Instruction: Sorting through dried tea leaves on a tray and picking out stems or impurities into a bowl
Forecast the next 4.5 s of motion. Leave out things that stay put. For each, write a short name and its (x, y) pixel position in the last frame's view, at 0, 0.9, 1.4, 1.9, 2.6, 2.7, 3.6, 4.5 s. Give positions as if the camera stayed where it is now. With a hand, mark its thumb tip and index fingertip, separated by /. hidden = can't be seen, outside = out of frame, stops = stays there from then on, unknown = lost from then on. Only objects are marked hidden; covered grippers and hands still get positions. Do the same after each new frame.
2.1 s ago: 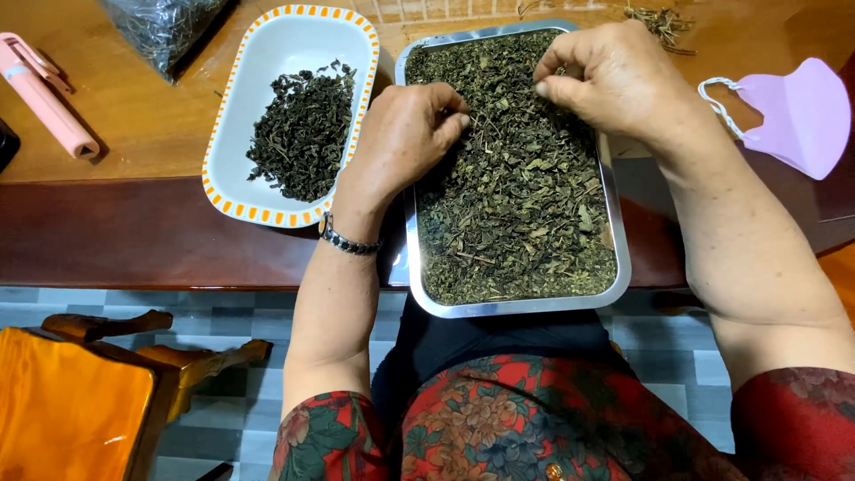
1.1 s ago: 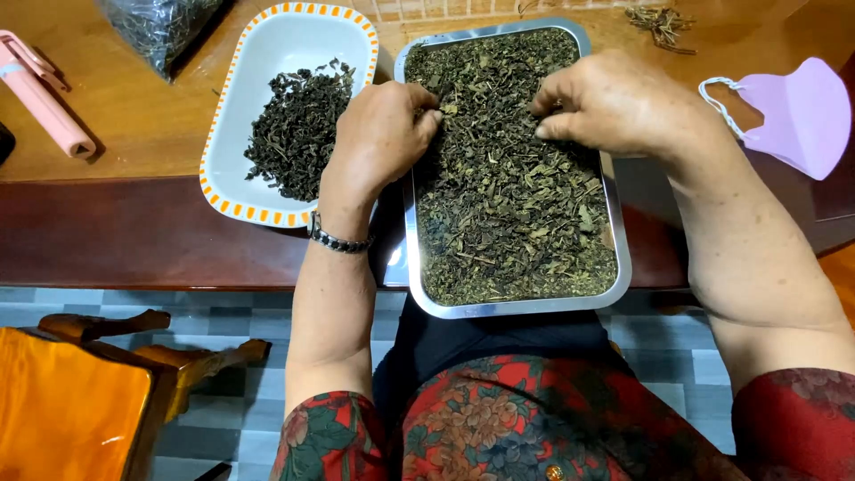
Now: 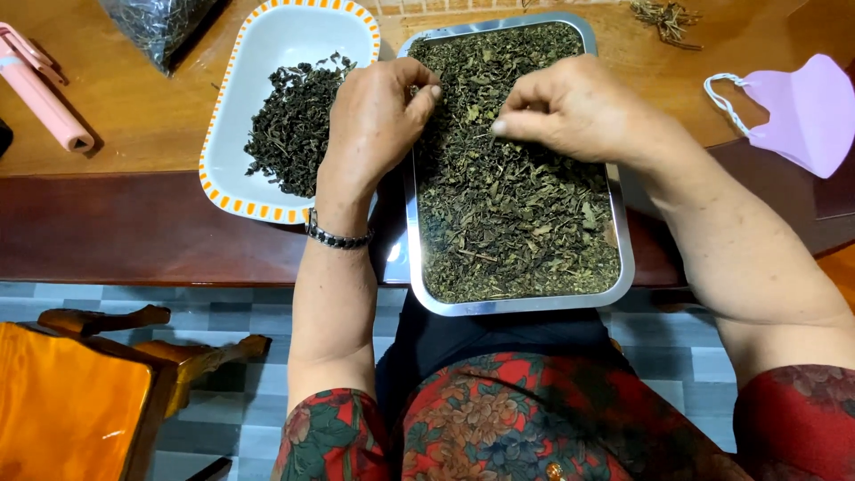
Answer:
left hand: (433, 89)/(437, 89) (453, 85)/(445, 79) (431, 39)/(416, 55) (438, 59)/(445, 39) (444, 52)/(460, 44) (444, 54)/(459, 46) (432, 59)/(441, 59) (438, 99)/(436, 93)
right hand: (494, 133)/(502, 129) (522, 75)/(544, 81) (546, 49)/(561, 51) (573, 112)/(598, 129) (533, 84)/(525, 77) (520, 93)/(513, 74) (537, 76)/(534, 76) (538, 51)/(542, 59)

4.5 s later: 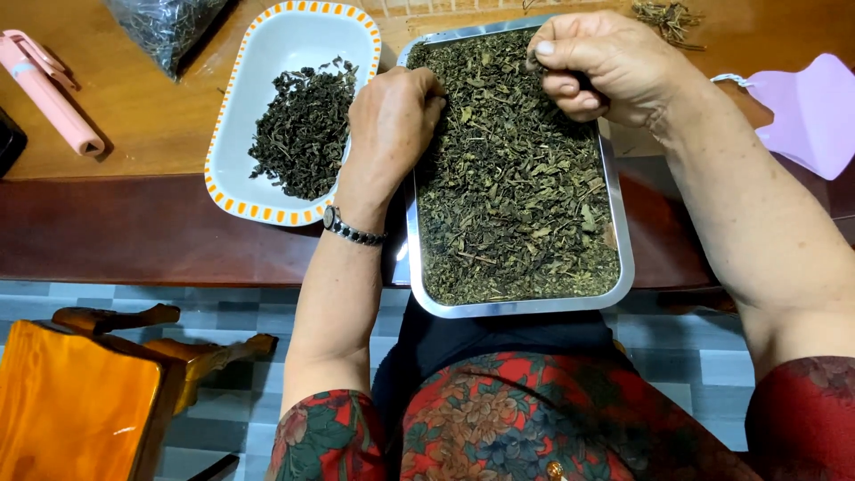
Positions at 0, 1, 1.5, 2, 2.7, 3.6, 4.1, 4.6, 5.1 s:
left hand: (436, 102)/(435, 96) (437, 116)/(442, 108) (441, 99)/(435, 101) (417, 53)/(428, 58) (430, 61)/(444, 40) (478, 172)/(483, 153) (480, 127)/(464, 124) (431, 82)/(433, 65) (435, 61)/(447, 51)
right hand: (534, 54)/(538, 62) (548, 59)/(545, 46) (518, 113)/(524, 110) (515, 118)/(520, 114) (533, 76)/(532, 86) (506, 171)/(498, 156) (511, 135)/(516, 126) (504, 125)/(514, 105) (483, 155)/(465, 140)

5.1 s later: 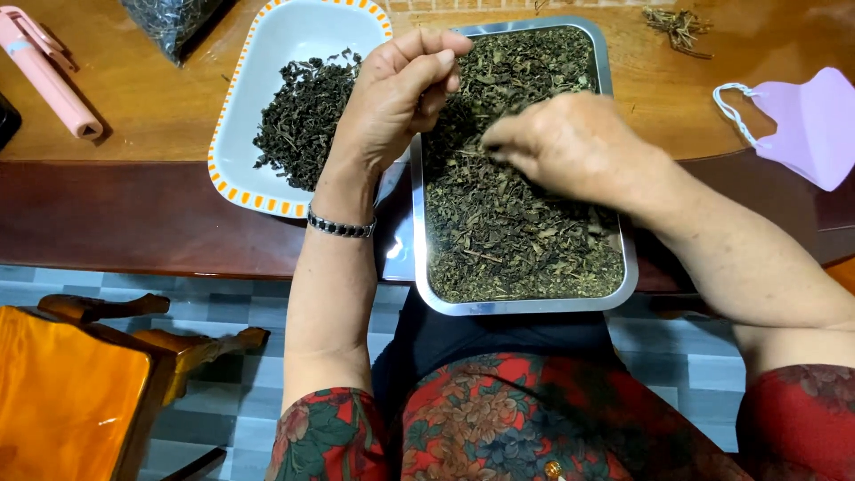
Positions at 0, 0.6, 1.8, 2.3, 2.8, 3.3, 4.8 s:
left hand: (453, 59)/(466, 49) (483, 130)/(481, 129) (474, 93)/(476, 87) (476, 150)/(469, 144) (465, 147)/(464, 141) (466, 125)/(469, 123) (470, 77)/(451, 94)
right hand: (494, 155)/(477, 139) (555, 99)/(553, 91) (534, 150)/(516, 137) (543, 119)/(533, 113) (541, 122)/(533, 113) (527, 126)/(516, 122) (520, 144)/(520, 139)

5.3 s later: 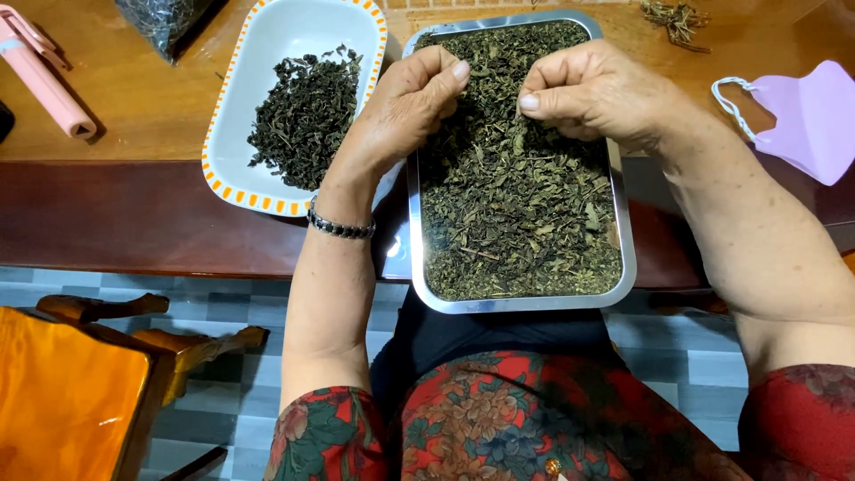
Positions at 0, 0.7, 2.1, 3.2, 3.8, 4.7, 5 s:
small handful of dark tea leaves: hidden (580, 95) hidden (589, 93) (588, 72) hidden hidden
left hand: (469, 67)/(448, 92) (470, 59)/(450, 76) (473, 70)/(488, 71) (477, 172)/(471, 157) (470, 172)/(469, 162) (481, 104)/(464, 107) (487, 93)/(471, 103)
right hand: (518, 106)/(531, 114) (553, 85)/(545, 76) (524, 178)/(526, 170) (573, 76)/(556, 72) (559, 28)/(564, 70) (533, 117)/(525, 115) (503, 118)/(498, 103)

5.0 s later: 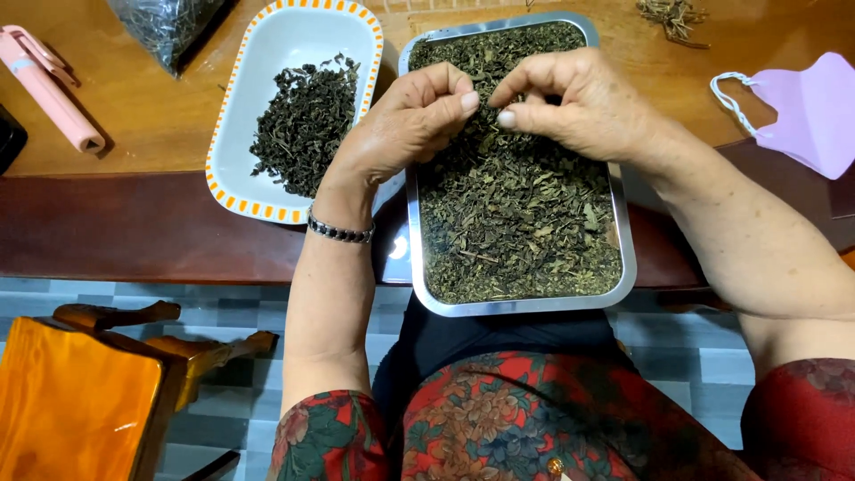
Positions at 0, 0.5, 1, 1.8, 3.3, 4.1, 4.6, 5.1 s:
left hand: (479, 97)/(464, 107) (490, 106)/(485, 113) (453, 55)/(471, 53) outside (270, 35)/outside (511, 78)/(509, 54) (505, 61)/(511, 43) (504, 66)/(513, 63)
right hand: (498, 121)/(492, 106) (483, 123)/(491, 121) (512, 63)/(508, 79) (279, 36)/(284, 45) (514, 48)/(514, 30) (506, 92)/(516, 96) (504, 99)/(517, 108) (515, 63)/(524, 99)

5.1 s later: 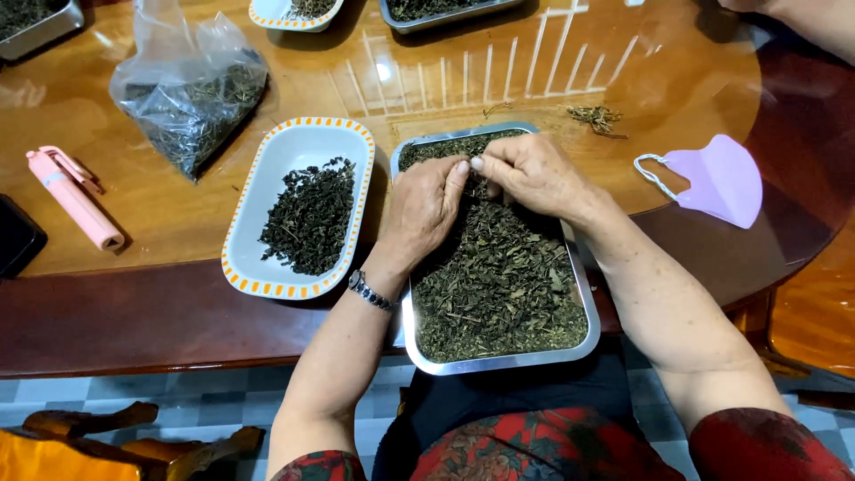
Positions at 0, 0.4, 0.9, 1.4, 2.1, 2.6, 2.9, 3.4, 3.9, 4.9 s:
metal tray of dried tea leaves: (493, 247) (494, 246) (492, 245) (484, 225) (485, 234) stops
left hand: (465, 166)/(472, 162) (470, 170)/(478, 177) (465, 172)/(465, 158) (488, 184)/(469, 158) (438, 154)/(443, 136) (456, 165)/(474, 155) (455, 172)/(465, 164) (476, 203)/(477, 190) (465, 181)/(478, 168) (458, 199)/(460, 187)
right hand: (473, 163)/(484, 188) (521, 145)/(535, 138) (515, 146)/(524, 136) (520, 130)/(525, 121) (504, 139)/(502, 138) (500, 179)/(481, 191) (506, 182)/(495, 183) (494, 214)/(504, 205) (503, 171)/(487, 174) (514, 177)/(504, 180)

